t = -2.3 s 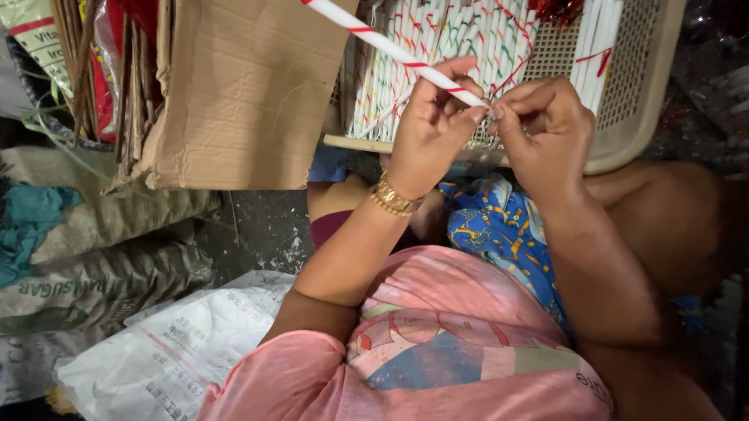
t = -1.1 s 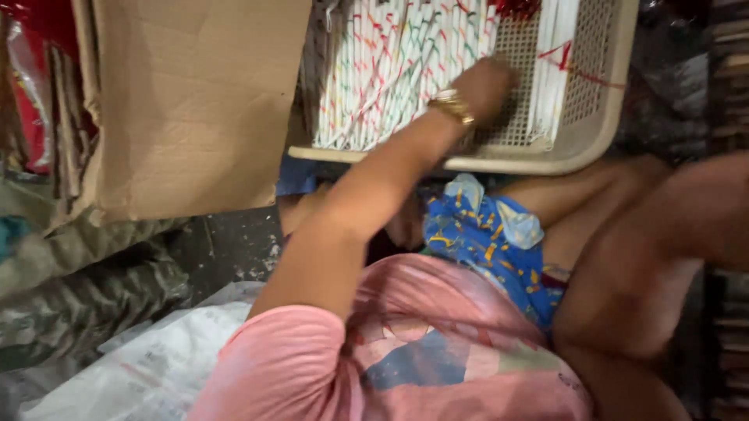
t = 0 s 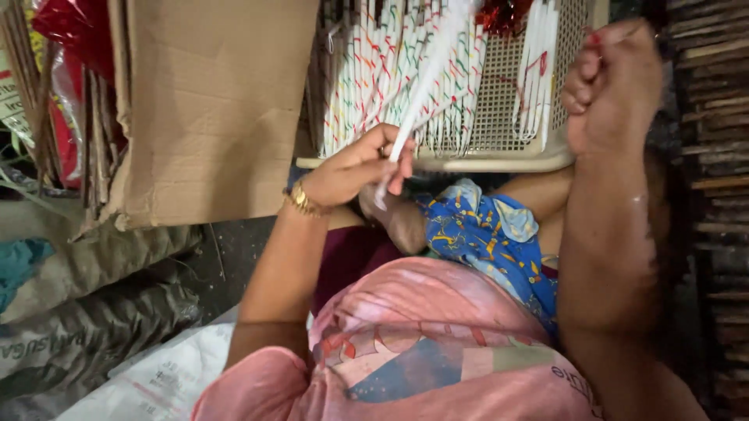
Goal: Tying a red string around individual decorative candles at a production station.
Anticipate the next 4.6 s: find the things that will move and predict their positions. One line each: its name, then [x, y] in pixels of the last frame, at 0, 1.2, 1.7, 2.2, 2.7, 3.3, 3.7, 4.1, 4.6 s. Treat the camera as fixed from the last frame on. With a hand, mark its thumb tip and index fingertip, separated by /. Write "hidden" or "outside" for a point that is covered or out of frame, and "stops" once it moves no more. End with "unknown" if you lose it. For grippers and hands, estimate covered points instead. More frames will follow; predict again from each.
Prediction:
white taper candle: [424, 88] [480, 137] [469, 141] [466, 154] [445, 166] [428, 157] [398, 121] [428, 87] [416, 65]
red string: [593, 41] [491, 99] [504, 112] [476, 121] [472, 107] [450, 102] [408, 122] [438, 104] [435, 111]
left hand: [398, 157]/[412, 146] [480, 122]/[475, 94] [471, 125]/[469, 96] [472, 137]/[476, 105] [463, 131]/[464, 91] [424, 99]/[445, 78] [357, 46]/[364, 2] [434, 94]/[431, 71] [423, 93]/[421, 57]
right hand: [605, 46]/[608, 46] [495, 97]/[504, 100] [480, 107]/[490, 105] [477, 123]/[492, 117] [485, 102]/[494, 106] [470, 106]/[474, 109] [435, 123]/[434, 131] [445, 114]/[450, 116] [440, 122]/[446, 124]

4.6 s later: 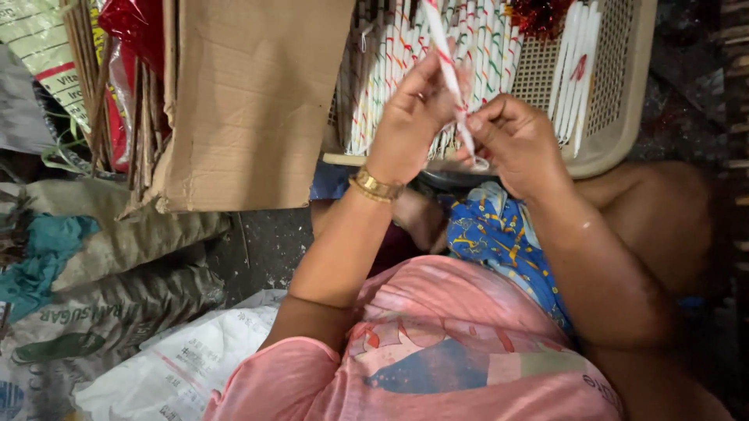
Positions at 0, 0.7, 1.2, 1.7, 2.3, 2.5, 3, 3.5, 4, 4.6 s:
white taper candle: [447, 64] [412, 55] [391, 65] [364, 64] [363, 67] [359, 71] [367, 82] [378, 46] hidden hidden
red string: [463, 111] [477, 114] [485, 124] [479, 117] [479, 123] [479, 122] [482, 117] [565, 102] [482, 238] [518, 175]
left hand: [453, 93]/[453, 57] [468, 119]/[460, 73] [476, 130]/[463, 81] [471, 127]/[461, 87] [466, 128]/[451, 86] [471, 127]/[454, 94] [468, 122]/[472, 106] [426, 108]/[429, 83] [531, 110]/[530, 102] [550, 107]/[545, 106]
right hand: [468, 123]/[474, 125] [479, 115]/[488, 117] [496, 118]/[513, 123] [483, 120]/[506, 128] [485, 119]/[509, 128] [484, 117]/[510, 127] [492, 116]/[502, 123] [561, 89]/[577, 106] [455, 272]/[483, 245] [515, 182]/[517, 171]

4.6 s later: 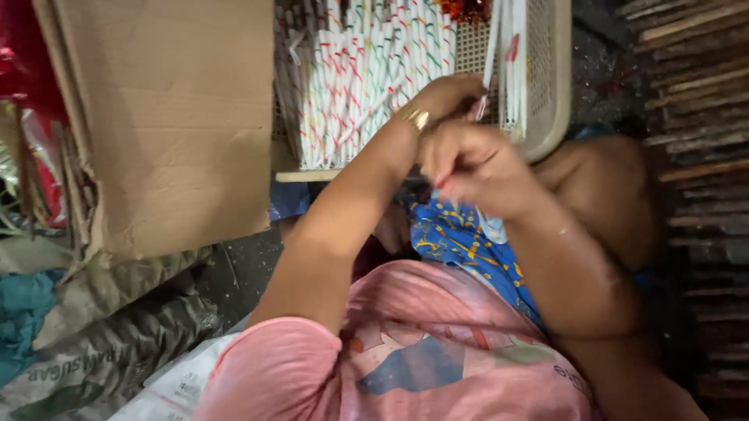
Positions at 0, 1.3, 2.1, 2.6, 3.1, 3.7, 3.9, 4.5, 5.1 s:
white taper candle: [491, 49] [410, 153] [404, 167] [407, 167] [358, 137] [378, 108] [378, 106] [361, 67] [318, 73]
red string: [445, 181] [450, 119] [420, 122] [420, 107] [390, 115] [390, 115] [391, 122] [408, 122] [407, 122]
left hand: [489, 92]/[485, 91] [416, 135]/[410, 100] [428, 148]/[420, 104] [403, 129]/[408, 94] [315, 89]/[333, 59] [361, 95]/[357, 67] [387, 109]/[362, 57] [388, 119]/[376, 71] [398, 131]/[379, 80]
right hand: [441, 189]/[444, 176] [430, 113]/[440, 105] [424, 122]/[439, 117] [430, 103]/[439, 110] [413, 115]/[416, 117] [399, 125]/[404, 124] [399, 126]/[404, 128] [406, 127]/[419, 125] [411, 118]/[431, 122]

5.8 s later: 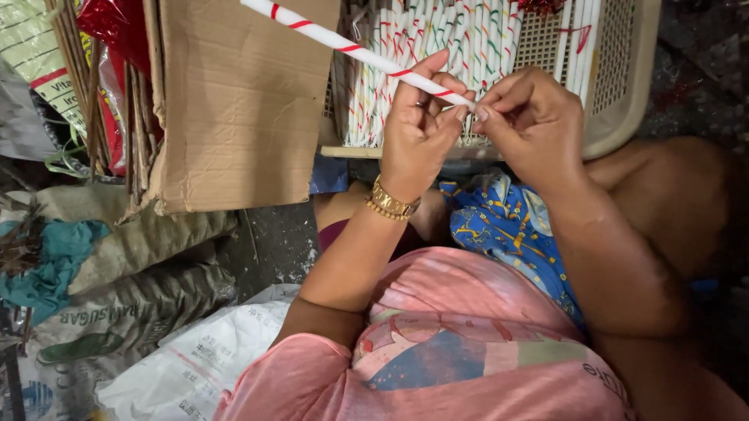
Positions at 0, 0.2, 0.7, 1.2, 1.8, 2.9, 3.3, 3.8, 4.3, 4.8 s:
white taper candle: [360, 54] [357, 56] [386, 36] hidden hidden hidden hidden hidden hidden hidden
folded red string: [583, 37] [583, 37] [583, 37] [583, 37] [588, 40] [483, 99] [461, 62] [469, 46] [471, 69] [457, 71]
left hand: [465, 109]/[446, 57] [469, 110]/[452, 66] [468, 102]/[470, 81] [399, 87]/[381, 67] [561, 48]/[563, 51] [461, 102]/[462, 99] [401, 71]/[398, 61] [341, 71]/[333, 59] [359, 99]/[322, 68] [335, 95]/[328, 91]
right hand: [478, 104]/[504, 114] [478, 105]/[504, 114] [489, 102]/[497, 112] [421, 233]/[424, 223] [506, 244]/[442, 201] [489, 94]/[489, 85] [512, 73]/[516, 65] [650, 4]/[657, 11] [596, 34]/[619, 28] [551, 40]/[555, 33]

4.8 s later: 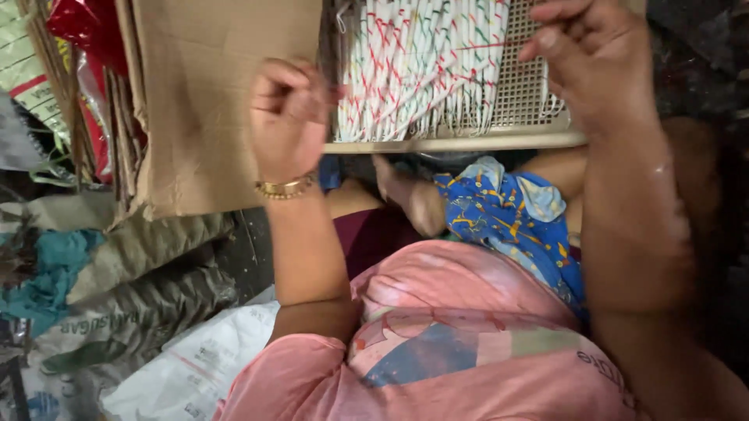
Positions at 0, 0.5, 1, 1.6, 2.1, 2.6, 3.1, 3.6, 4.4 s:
white taper candle: hidden hidden hidden hidden hidden [549, 49] [542, 26] outside [447, 71]
folded red string: [439, 64] [444, 70] [447, 73] [396, 144] [452, 118] [538, 48] outside [541, 34] [474, 66]
left hand: [318, 95]/[311, 91] [196, 103]/[176, 94] [398, 110]/[398, 107] [446, 140]/[448, 138] [443, 123]/[447, 119] [493, 25]/[496, 22] [511, 63]/[512, 58] [469, 10]/outside [436, 78]/[447, 44]
right hand: [536, 27]/[539, 19] [524, 68]/[509, 58] [545, 27]/[547, 31] [449, 103]/[425, 77] [455, 89]/[433, 73] [459, 121]/[467, 126] [504, 118]/[511, 99] [538, 46]/[540, 49] [497, 65]/[503, 67]

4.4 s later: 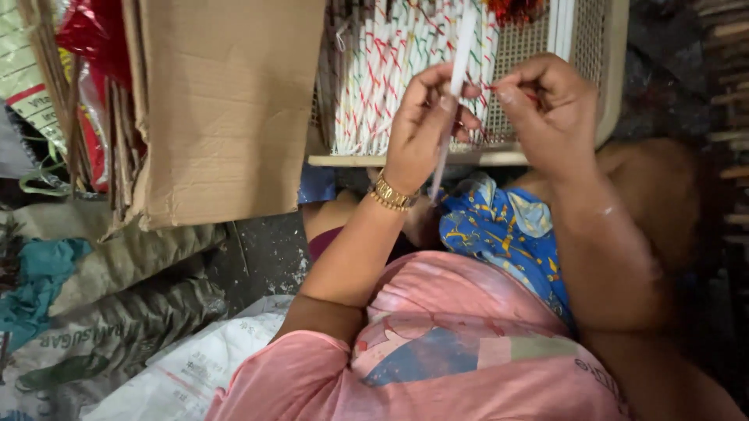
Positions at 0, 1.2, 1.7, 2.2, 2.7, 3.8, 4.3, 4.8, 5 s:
white taper candle: [456, 88] [462, 146] [454, 149] [448, 153] [402, 114] [431, 69] [413, 57] [397, 64] [379, 61]
folded red string: [497, 88] [495, 109] [476, 88] [472, 94] [409, 103] [453, 100] [461, 99] [472, 106] [465, 101]
left hand: [442, 93]/[454, 61] [459, 114]/[465, 96] [458, 111]/[464, 75] [465, 105]/[472, 85] [369, 47]/[380, 12] [441, 90]/[436, 49] [456, 105]/[445, 61] [462, 111]/[451, 74] [456, 107]/[440, 69]
right hand: [502, 83]/[507, 85] [475, 105]/[487, 104] [488, 87]/[495, 90] [478, 95]/[485, 98] [442, 114]/[442, 118] [457, 106]/[466, 111] [463, 102]/[472, 104] [483, 97]/[502, 101] [472, 98]/[499, 104]

